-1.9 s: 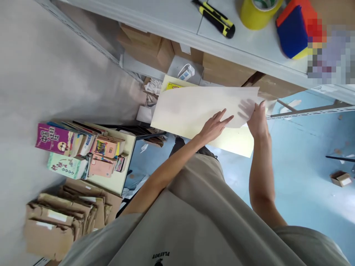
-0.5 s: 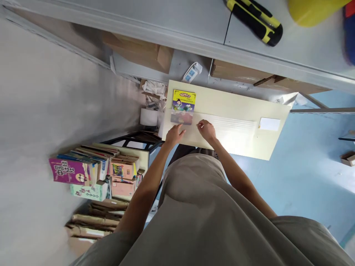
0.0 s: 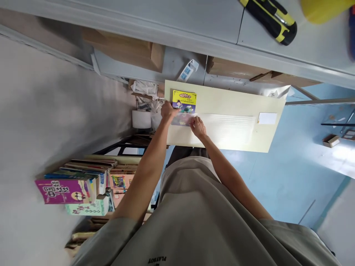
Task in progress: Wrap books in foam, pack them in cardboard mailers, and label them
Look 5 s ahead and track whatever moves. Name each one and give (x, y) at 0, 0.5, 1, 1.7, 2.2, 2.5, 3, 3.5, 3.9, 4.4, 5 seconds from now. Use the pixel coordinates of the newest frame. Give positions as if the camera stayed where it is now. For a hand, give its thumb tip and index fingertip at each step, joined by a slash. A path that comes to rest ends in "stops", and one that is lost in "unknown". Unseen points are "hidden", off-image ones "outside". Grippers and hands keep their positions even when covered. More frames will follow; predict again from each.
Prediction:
white translucent foam sheet: (210, 130) (210, 129) (208, 127) (205, 127) (203, 126) (199, 126) (198, 125) (198, 125) (194, 128) (187, 124) (192, 125)
yellow and purple book: (184, 108) (198, 94) (239, 134) (233, 129) (231, 129) (230, 128) (230, 128) (227, 127) (224, 128) (207, 127) (206, 127)
left hand: (180, 109)/(172, 105) (183, 99)/(177, 101) (220, 128)/(216, 130) (218, 125)/(216, 126) (216, 125)/(215, 125) (221, 135)/(217, 127) (222, 136)/(219, 128) (232, 139)/(226, 134) (223, 141)/(223, 135) unknown
right hand: (191, 123)/(190, 122) (195, 114)/(192, 117) (235, 129)/(231, 131) (243, 129)/(244, 128) (239, 129)/(243, 133) (226, 129)/(227, 132) (234, 122)/(235, 121) (230, 120)/(232, 125) (225, 132)/(223, 124) (197, 122)/(196, 113) (211, 122)/(210, 113)

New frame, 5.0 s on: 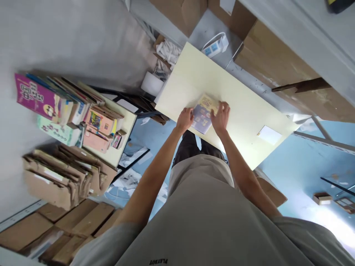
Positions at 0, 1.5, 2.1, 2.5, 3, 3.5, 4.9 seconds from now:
white translucent foam sheet: (191, 106) (203, 106) stops
yellow and purple book: (204, 113) (215, 114) stops
yellow and black utility knife: hidden outside (216, 116) (215, 109) (208, 102) (205, 105) (228, 106)
left hand: (192, 115)/(194, 110) (229, 48)/(242, 35) (196, 117)/(201, 106) (201, 113)/(207, 103) (198, 106)/(208, 97) (197, 104)/(208, 98) (200, 108)/(206, 103)
right hand: (211, 111)/(215, 102) (295, 1)/outside (214, 124)/(217, 117) (211, 115)/(216, 109) (206, 108)/(213, 100) (202, 113)/(209, 103) (223, 117)/(235, 102)

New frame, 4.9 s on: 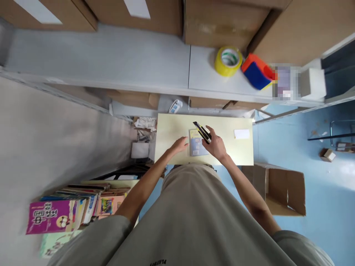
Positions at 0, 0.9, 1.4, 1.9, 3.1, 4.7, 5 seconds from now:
white translucent foam sheet: (196, 143) (196, 143) (200, 141) (208, 143) (210, 133) (197, 134) (190, 139)
yellow and purple book: (198, 143) (198, 143) (199, 141) (207, 143) (210, 132) (197, 134) (191, 139)
yellow and black utility knife: (202, 132) (195, 74) stops
left hand: (188, 143)/(190, 138) (189, 134)/(190, 130) (198, 153)/(195, 145) (204, 153)/(203, 147) (204, 137)/(198, 141) (203, 145)/(198, 139) (188, 140)/(185, 140)
right hand: (204, 140)/(205, 128) (197, 106)/(192, 101) (205, 142)/(207, 139) (210, 144)/(211, 144) (216, 133)/(213, 129) (200, 142)/(194, 140) (200, 140)/(198, 135)

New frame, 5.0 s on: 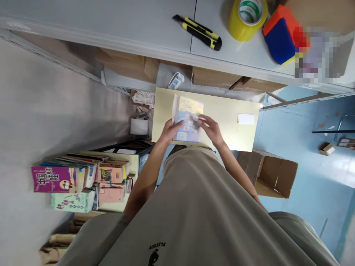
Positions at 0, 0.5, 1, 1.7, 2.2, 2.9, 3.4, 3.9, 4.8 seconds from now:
white translucent foam sheet: (187, 119) (169, 114) (167, 108) (170, 107) stops
yellow and purple book: (189, 119) (170, 114) (167, 108) stops
brown cardboard mailer box: outside outside outside outside outside outside outside outside (135, 190)
left hand: (186, 120)/(183, 120) (161, 115)/(162, 114) (159, 108)/(160, 107) (148, 141)/(150, 137) (126, 205)/(127, 200) outside outside outside (114, 221)/(116, 209)
right hand: (198, 121)/(197, 115) (176, 116)/(180, 114) (175, 110)/(177, 109) (167, 138)/(167, 132) (148, 189)/(150, 180) outside/(104, 246) outside/(90, 263) outside/(92, 262) (171, 188)/(175, 168)

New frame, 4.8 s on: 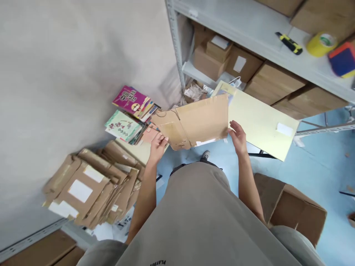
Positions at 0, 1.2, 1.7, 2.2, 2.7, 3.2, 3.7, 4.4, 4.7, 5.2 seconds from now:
brown cardboard mailer box: (194, 123) (253, 98) (256, 109) stops
left hand: (169, 136)/(167, 135) (232, 100)/(226, 100) (241, 104)/(243, 101) (241, 104)/(240, 103) (245, 106)/(243, 107) (240, 114)/(235, 107) (245, 104)/(242, 104) (245, 106)/(244, 104) (247, 114)/(246, 104) (246, 109)/(246, 105)
right hand: (228, 129)/(230, 122) (267, 109)/(271, 109) (264, 118)/(264, 115) (277, 113)/(264, 116) (278, 110)/(269, 113) (272, 108)/(269, 116) (272, 117)/(269, 117) (269, 115)/(266, 118) (270, 118)/(266, 116) (269, 118)/(267, 116)

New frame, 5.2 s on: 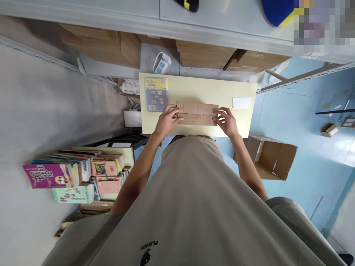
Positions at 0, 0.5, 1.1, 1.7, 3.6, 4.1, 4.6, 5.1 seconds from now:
brown cardboard mailer box: (197, 114) (197, 113) (197, 113) (199, 111) (184, 109) stops
blue and orange tape dispenser: (281, 11) (281, 11) (281, 11) (281, 11) (260, 29) (202, 99) (186, 118) (172, 122)
left hand: (183, 118)/(182, 111) (181, 116)/(181, 111) (179, 111)/(180, 111) (180, 110)/(182, 110) (210, 92)/(212, 87) (192, 118)/(192, 118) (163, 122)/(162, 107) (148, 134)/(149, 121)
right hand: (214, 118)/(212, 113) (213, 116)/(212, 113) (213, 113)/(212, 115) (217, 111)/(215, 112) (243, 48)/(248, 45) (195, 109)/(198, 108) (180, 131)/(188, 121) (172, 137)/(182, 121)

